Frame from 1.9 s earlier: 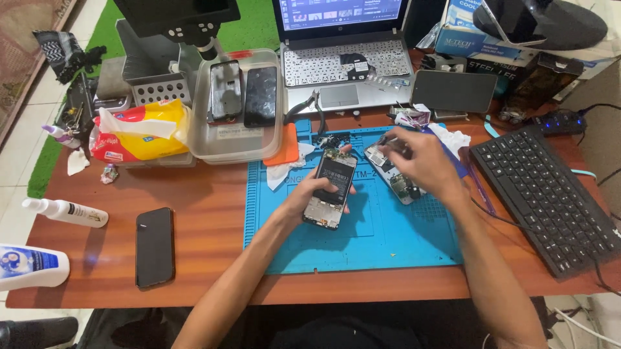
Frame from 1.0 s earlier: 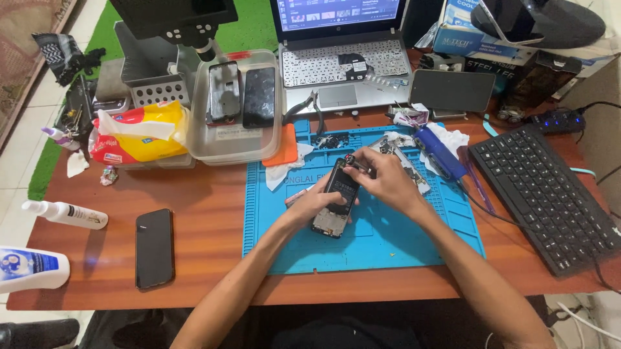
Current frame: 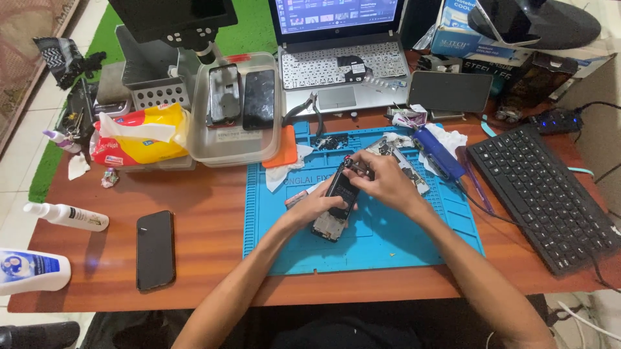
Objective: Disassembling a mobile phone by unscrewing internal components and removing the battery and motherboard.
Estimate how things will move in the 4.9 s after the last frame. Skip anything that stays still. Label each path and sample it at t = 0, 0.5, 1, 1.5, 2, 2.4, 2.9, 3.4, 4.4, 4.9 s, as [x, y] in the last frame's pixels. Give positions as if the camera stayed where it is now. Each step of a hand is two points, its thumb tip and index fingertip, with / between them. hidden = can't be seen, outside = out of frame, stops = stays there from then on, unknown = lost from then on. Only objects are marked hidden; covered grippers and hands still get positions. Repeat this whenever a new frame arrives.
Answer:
opened phone with black screen: [338, 201] [332, 195] [326, 186] [328, 188] [331, 192] [333, 194] [336, 198] [333, 193] [326, 185] [327, 185]
black phone battery: [343, 192] [335, 186] [326, 177] [329, 177] [333, 185] [335, 189] [339, 193] [337, 186] [382, 149] [391, 160]
precision screwdriver: [356, 167] [355, 168] [343, 182] [341, 186] [352, 168] [353, 169] [351, 165] [359, 162] [400, 129] [404, 143]
left hand: [356, 215]/[364, 187] [345, 190]/[352, 175] [308, 145]/[335, 145] [316, 146]/[343, 151] [323, 155]/[353, 163] [326, 164]/[349, 163] [326, 159]/[347, 160] [320, 156]/[342, 157] [311, 151]/[337, 148] [312, 151]/[338, 147]
right hand: [349, 180]/[346, 171] [349, 173]/[348, 163] [333, 188]/[334, 177] [329, 194]/[331, 181] [341, 172]/[335, 163] [342, 171]/[337, 166] [341, 171]/[338, 170] [341, 171]/[343, 165] [378, 137]/[381, 135] [395, 150]/[397, 147]

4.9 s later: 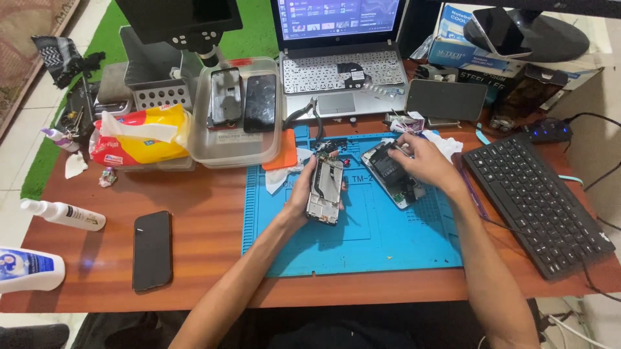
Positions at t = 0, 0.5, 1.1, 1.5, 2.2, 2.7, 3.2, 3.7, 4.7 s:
precision screwdriver: [402, 148] [402, 152] [402, 149] [398, 146] [358, 166] [363, 163] [368, 160] [369, 160] [399, 130]
left hand: [312, 154]/[338, 151] [313, 155]/[338, 151] [312, 154]/[339, 149] [313, 154]/[342, 148] [325, 166]/[352, 172] [324, 165]/[353, 177] [325, 163]/[356, 171] [311, 154]/[340, 150] [314, 160]/[337, 152]
right hand: [393, 154]/[394, 152] [392, 157]/[395, 156] [391, 155]/[396, 156] [386, 147]/[390, 149] [345, 169]/[342, 164] [350, 164]/[346, 161] [351, 163]/[349, 158] [354, 157]/[355, 160] [388, 129]/[391, 123]

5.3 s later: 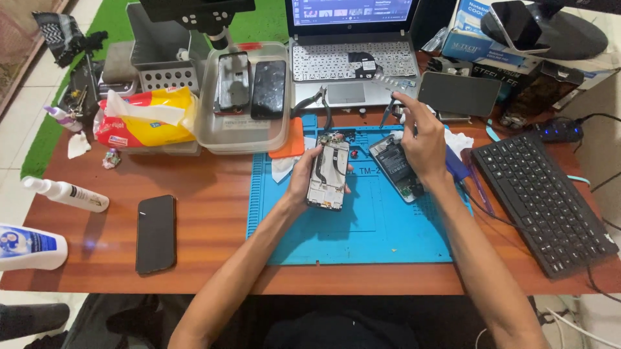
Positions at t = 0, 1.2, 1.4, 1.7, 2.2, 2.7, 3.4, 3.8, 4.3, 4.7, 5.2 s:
opened phone with black screen: [329, 174] [389, 139] [358, 154] [329, 165] [311, 152] [314, 154] [318, 157] [344, 171] stops
flat metal pry blade: [319, 184] [319, 184] [319, 184] [319, 184] [319, 184] [335, 191] [408, 127] [454, 136] [450, 139] [461, 138] [473, 136]
left hand: [320, 144]/[346, 153] [279, 133]/[295, 125] [322, 141]/[335, 133] [328, 146]/[328, 135] [301, 135]/[287, 110] [311, 131]/[315, 138] [316, 140]/[301, 116] [341, 158]/[336, 142] [295, 142]/[335, 139] [326, 159]/[341, 136] [336, 157]/[339, 143]
right hand: [407, 112]/[393, 96] [392, 150]/[386, 154] [364, 162]/[363, 167] [347, 174]/[338, 169] [327, 200]/[329, 191] [332, 201]/[332, 189] [374, 155]/[371, 147] [370, 154]/[374, 148] [366, 158]/[371, 150] [366, 157]/[371, 151] [364, 157]/[366, 149]

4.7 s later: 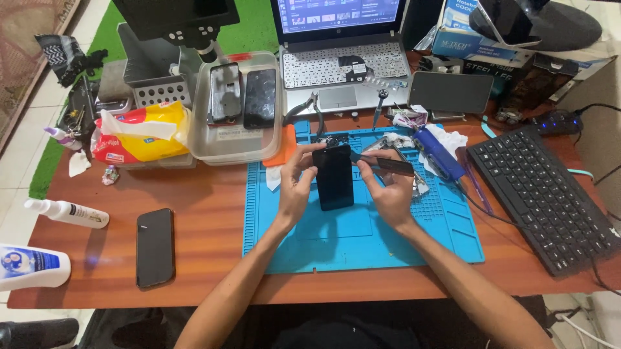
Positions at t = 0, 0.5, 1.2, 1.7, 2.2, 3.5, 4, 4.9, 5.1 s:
flat metal pry blade: [383, 163] [383, 165] [385, 165] [384, 167] [382, 177] [383, 180] stops
left hand: [315, 167]/[328, 143] [325, 164]/[327, 150] [332, 169]/[325, 151] [333, 170]/[326, 152] [334, 171]/[328, 152] [315, 162]/[336, 157] [321, 165]/[338, 160] [311, 163]/[340, 156] [310, 162]/[340, 155]

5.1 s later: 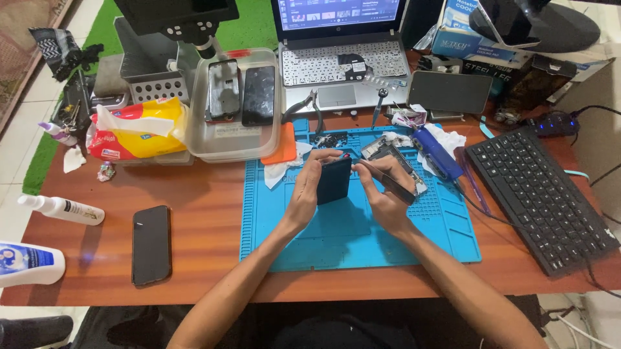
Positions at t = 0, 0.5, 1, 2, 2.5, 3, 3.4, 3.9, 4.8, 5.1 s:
flat metal pry blade: [388, 182] [387, 182] [383, 184] [376, 183] [375, 181] [381, 180] stops
left hand: [310, 160]/[340, 154] [310, 159]/[342, 155] [310, 156]/[343, 155] [306, 150]/[338, 151] [310, 154]/[337, 151] [306, 155]/[331, 143] [308, 158]/[336, 145] stops

